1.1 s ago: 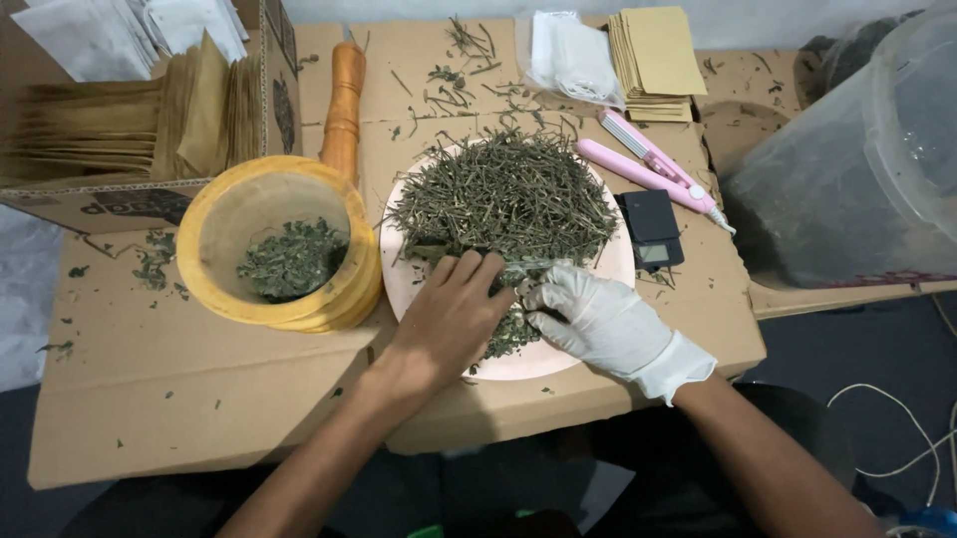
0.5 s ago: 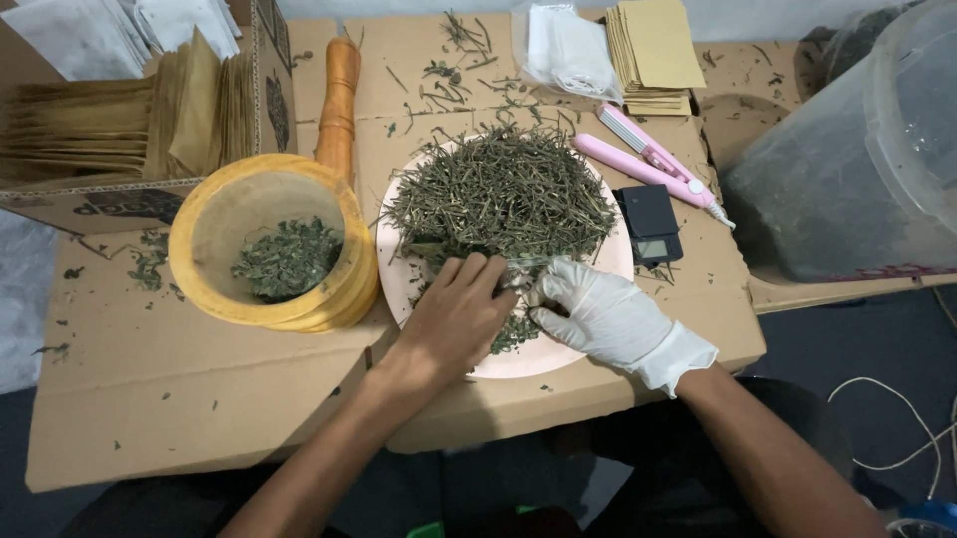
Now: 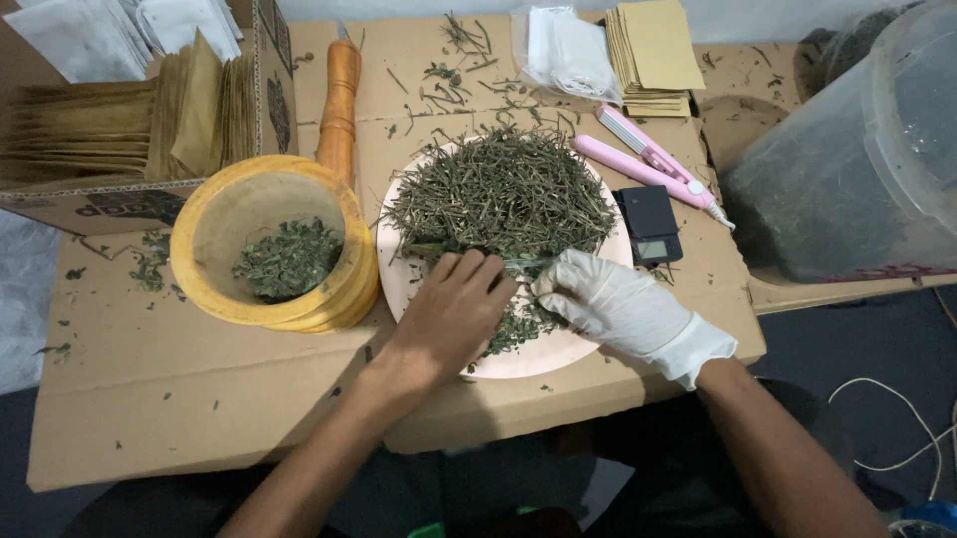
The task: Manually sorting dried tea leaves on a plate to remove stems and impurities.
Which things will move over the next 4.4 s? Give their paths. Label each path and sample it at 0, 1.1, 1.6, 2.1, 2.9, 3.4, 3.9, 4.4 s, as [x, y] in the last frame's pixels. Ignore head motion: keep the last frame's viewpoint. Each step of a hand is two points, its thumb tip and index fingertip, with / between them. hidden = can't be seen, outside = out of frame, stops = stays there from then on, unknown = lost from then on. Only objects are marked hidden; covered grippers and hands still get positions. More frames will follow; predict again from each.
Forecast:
left hand: [483, 311]/[499, 296] [477, 296]/[493, 292] [486, 296]/[496, 297] [500, 293]/[506, 287] [479, 299]/[500, 288] stops
right hand: [540, 297]/[542, 301] [549, 283]/[547, 280] [555, 289]/[555, 281] [534, 312]/[529, 293] [564, 252]/[563, 241] [562, 315]/[567, 308] [575, 299]/[571, 295] [571, 201]/[566, 181]

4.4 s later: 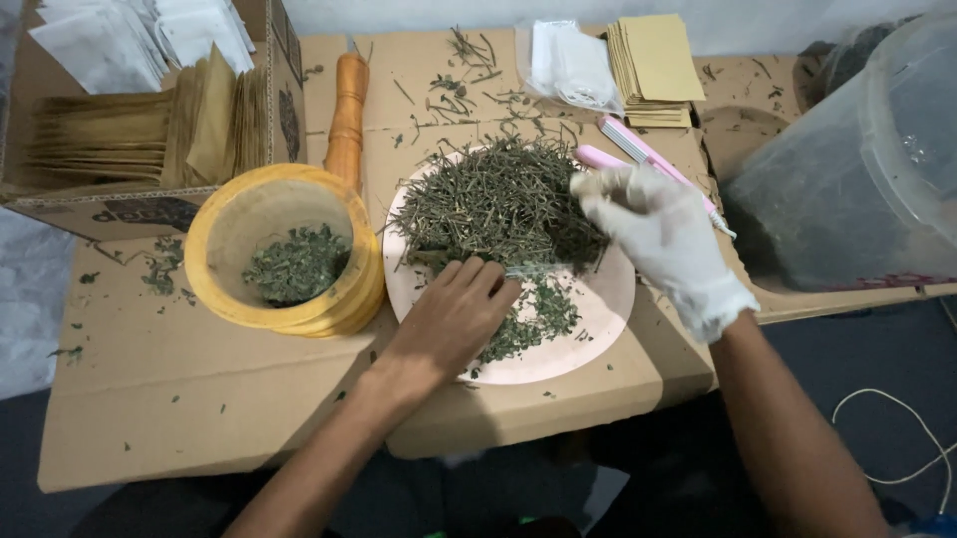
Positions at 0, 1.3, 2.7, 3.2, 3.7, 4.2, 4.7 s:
left hand: [484, 305]/[501, 303] [505, 290]/[504, 301] [493, 293]/[510, 300] [490, 290]/[511, 296] [512, 291]/[522, 295] [514, 260]/[520, 251] [502, 264]/[511, 254]
right hand: [574, 209]/[569, 190] [555, 305]/[555, 297] [533, 319]/[543, 307] [552, 298]/[560, 297] [542, 292]/[544, 279] [523, 253]/[525, 244] [575, 207]/[567, 199]

